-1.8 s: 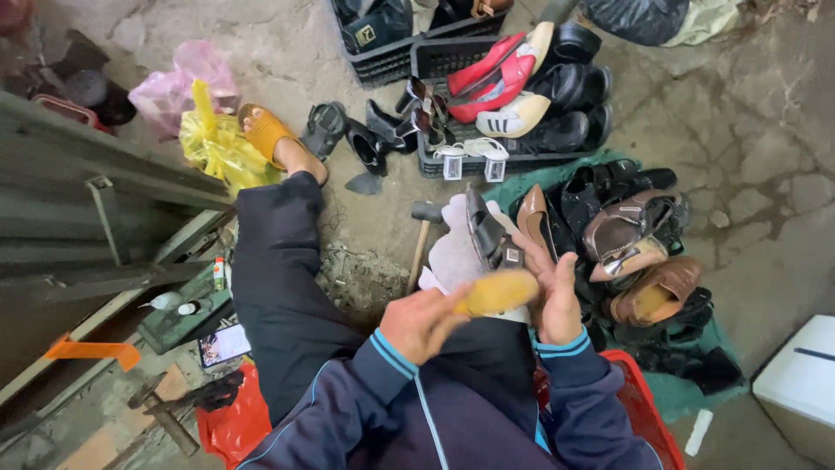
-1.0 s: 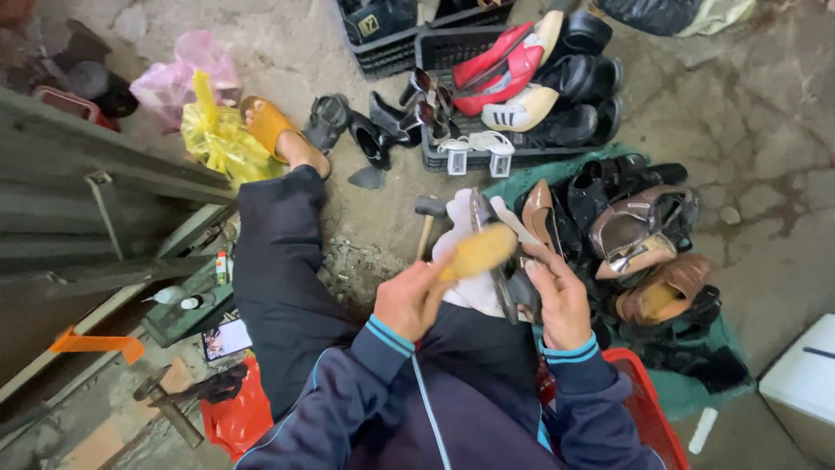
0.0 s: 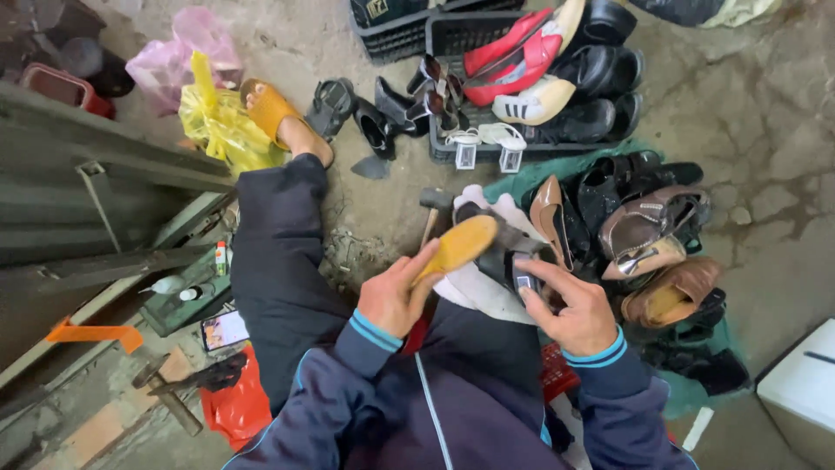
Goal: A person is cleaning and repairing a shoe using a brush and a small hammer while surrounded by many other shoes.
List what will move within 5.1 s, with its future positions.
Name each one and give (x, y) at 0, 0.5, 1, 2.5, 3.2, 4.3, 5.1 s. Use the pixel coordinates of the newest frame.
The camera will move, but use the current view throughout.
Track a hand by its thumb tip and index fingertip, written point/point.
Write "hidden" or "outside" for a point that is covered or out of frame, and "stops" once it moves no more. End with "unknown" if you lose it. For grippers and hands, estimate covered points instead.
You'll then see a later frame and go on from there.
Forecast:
wooden shoe brush: (458, 247) (455, 248) (443, 232) (461, 243) (424, 216) (444, 251) (466, 275)
black strapped sandal: (509, 256) (517, 259) (498, 250) (504, 251) (510, 241) (524, 272) (514, 270)
left hand: (437, 279)/(434, 246) (443, 277)/(437, 240) (438, 256)/(427, 227) (452, 268)/(447, 235) (422, 245)/(404, 213) (435, 281)/(427, 247) (451, 299)/(448, 266)
right hand: (524, 292)/(518, 265) (563, 285)/(576, 253) (536, 239)/(522, 228) (547, 223)/(505, 219) (507, 249)/(518, 233) (490, 288)/(504, 285) (535, 243)/(522, 244)

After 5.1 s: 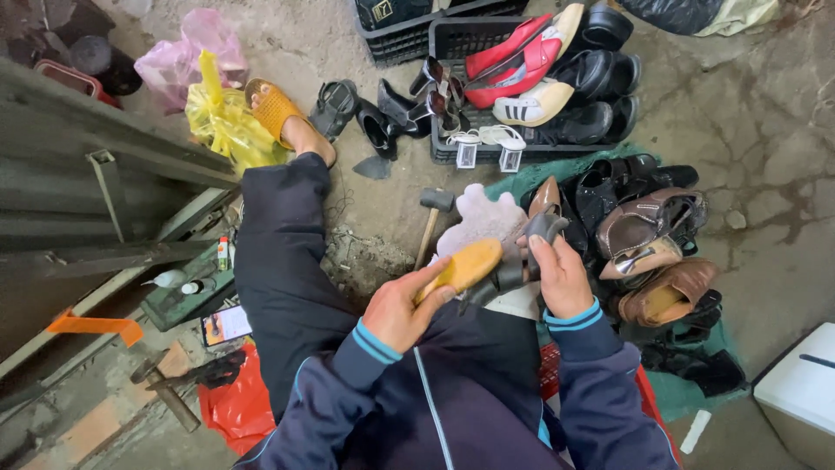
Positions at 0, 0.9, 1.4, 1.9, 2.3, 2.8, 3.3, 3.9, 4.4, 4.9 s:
wooden shoe brush: (466, 266) (491, 247) (491, 268) (461, 249) (462, 253) (454, 243) (458, 238) (470, 224) (460, 222) (459, 260)
black strapped sandal: (513, 265) (499, 282) (486, 257) (487, 283) (509, 291) (516, 288) (522, 294) (506, 244) (525, 240) (521, 237)
left hand: (451, 290)/(448, 259) (477, 276)/(471, 241) (462, 290)/(469, 256) (437, 280)/(440, 242) (440, 281)/(441, 248) (435, 273)/(434, 238) (447, 267)/(440, 229) (455, 252)/(448, 218) (449, 254)/(439, 220) (444, 285)/(440, 251)
right hand: (534, 238)/(521, 240) (537, 230)/(508, 215) (563, 199)/(497, 208) (533, 195)/(493, 215) (526, 203)/(486, 226) (534, 208)/(483, 236) (501, 278)/(502, 247) (493, 268)/(493, 254) (468, 272)/(472, 264) (480, 291)/(488, 284)

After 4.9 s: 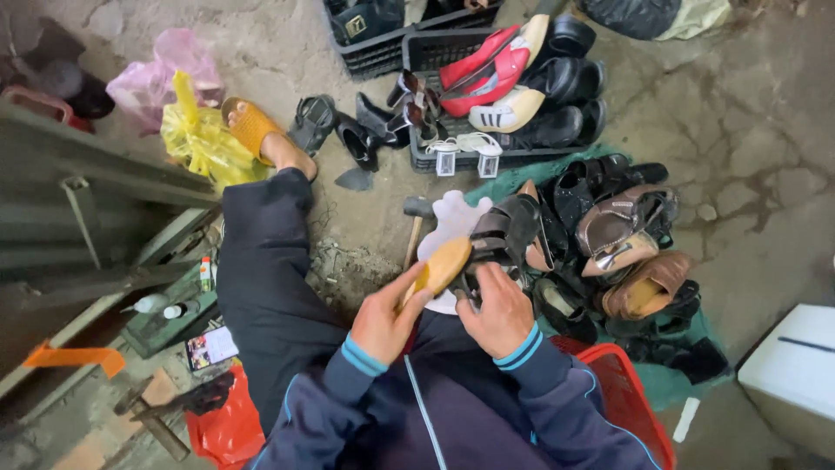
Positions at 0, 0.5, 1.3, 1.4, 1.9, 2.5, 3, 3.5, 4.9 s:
wooden shoe brush: (442, 266) (424, 281) (456, 289) (455, 287) (499, 264) (444, 226) (440, 224) (435, 223) (458, 241)
black strapped sandal: (502, 240) (494, 241) (497, 239) (497, 239) (481, 225) (479, 237) (479, 237) (478, 237) (469, 228)
left hand: (429, 292)/(423, 259) (411, 305)/(405, 272) (444, 312)/(439, 275) (442, 312)/(438, 274) (479, 292)/(480, 258) (429, 254)/(426, 226) (430, 253)/(424, 225) (426, 250)/(418, 220) (446, 264)/(446, 232)
right hand: (466, 296)/(473, 289) (494, 310)/(480, 297) (539, 249)/(517, 239) (538, 236)/(520, 229) (550, 224)/(501, 219) (549, 208)/(480, 204) (541, 208)/(481, 201) (535, 207)/(477, 202) (529, 209)/(477, 206)

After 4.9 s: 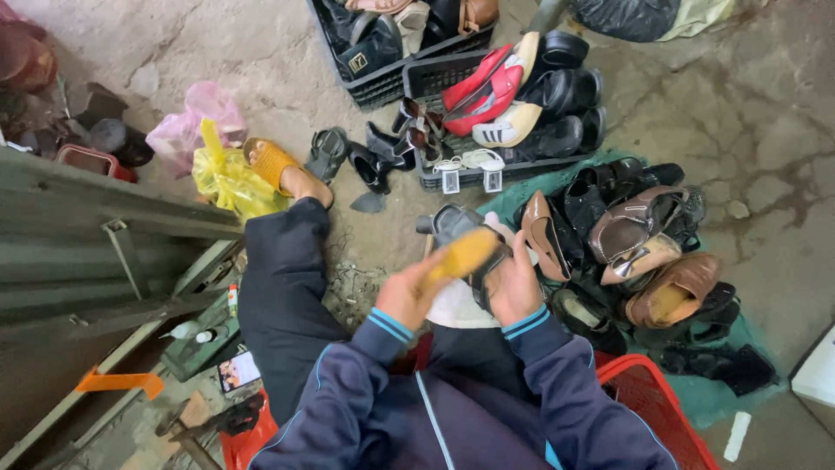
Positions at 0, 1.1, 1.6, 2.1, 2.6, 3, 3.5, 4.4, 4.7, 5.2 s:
wooden shoe brush: (461, 257) (445, 279) (437, 281) (434, 283) (453, 286) (423, 272) (435, 254) (479, 283) (464, 264) (460, 261)
black strapped sandal: (467, 244) (490, 286) (496, 293) (513, 290) (515, 290) (508, 285) (497, 276) (501, 271) (505, 285) (510, 295)
left hand: (450, 280)/(448, 249) (430, 306)/(428, 274) (416, 303)/(421, 270) (415, 303)/(421, 272) (433, 312)/(434, 277) (407, 296)/(409, 262) (423, 285)/(415, 249) (463, 309)/(464, 284) (451, 290)/(450, 260) (448, 289)/(443, 256)
right hand: (523, 222)/(474, 223) (447, 291)/(459, 281) (454, 306)/(471, 306) (473, 302)/(475, 299) (473, 297)/(476, 299) (495, 303)/(493, 301) (506, 264)/(517, 288) (518, 254)/(505, 250) (533, 278)/(521, 268) (492, 354)/(552, 278)

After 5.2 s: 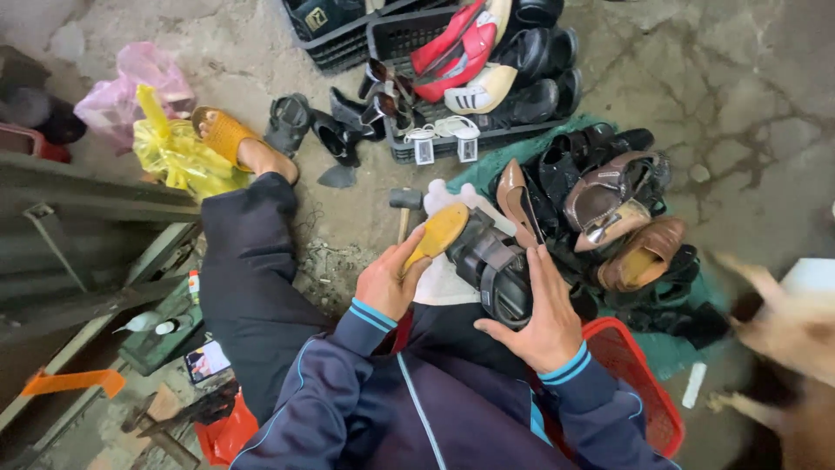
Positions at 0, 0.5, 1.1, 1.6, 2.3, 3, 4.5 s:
wooden shoe brush: (438, 234) (445, 236) (458, 232) (446, 275) (442, 249) (434, 260) (452, 258)
black strapped sandal: (492, 266) (495, 260) (496, 244) (509, 213) (483, 235) (491, 257) (465, 241)
left hand: (428, 263)/(421, 229) (435, 268)/(428, 234) (448, 267)/(440, 232) (431, 304)/(429, 269) (445, 294)/(423, 245) (423, 296)/(420, 256) (432, 292)/(432, 264)
right hand: (475, 327)/(534, 247) (481, 275)/(500, 225) (488, 234)/(507, 202) (518, 208)/(529, 195) (493, 236)/(509, 229) (526, 224)/(534, 225) (477, 269)/(482, 290)

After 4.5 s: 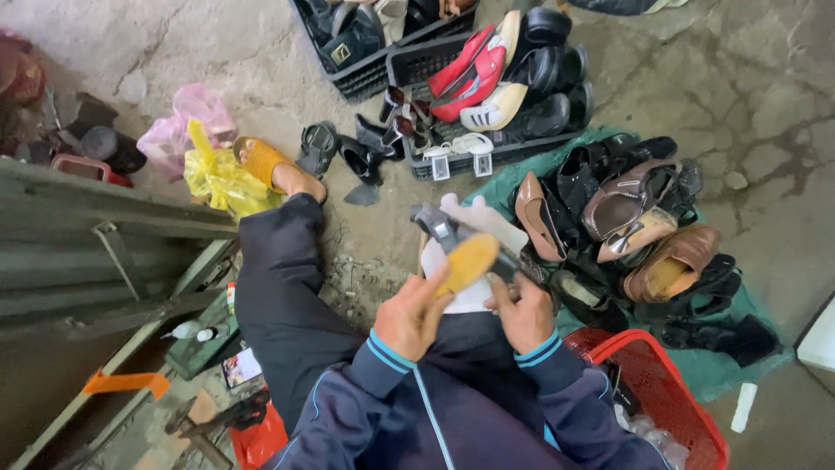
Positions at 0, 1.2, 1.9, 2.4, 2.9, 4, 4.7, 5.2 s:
wooden shoe brush: (465, 265) (412, 233) (416, 235) (456, 229) (451, 233) (442, 269) (448, 274) (473, 283)
black strapped sandal: (480, 251) (476, 251) (478, 253) (488, 239) (486, 233) (497, 252) (493, 239) (506, 230)
left hand: (446, 299)/(445, 271) (406, 264)/(397, 236) (404, 267)/(401, 242) (445, 262)/(439, 234) (443, 263)/(438, 236) (425, 291)/(430, 266) (431, 292)/(440, 265) (449, 325)/(458, 283)
right hand: (492, 277)/(498, 299) (495, 281)/(502, 304) (497, 281)/(511, 315) (504, 268)/(497, 273) (553, 237)/(491, 247) (562, 242)/(562, 216) (538, 231)/(520, 188) (542, 212)/(488, 202)

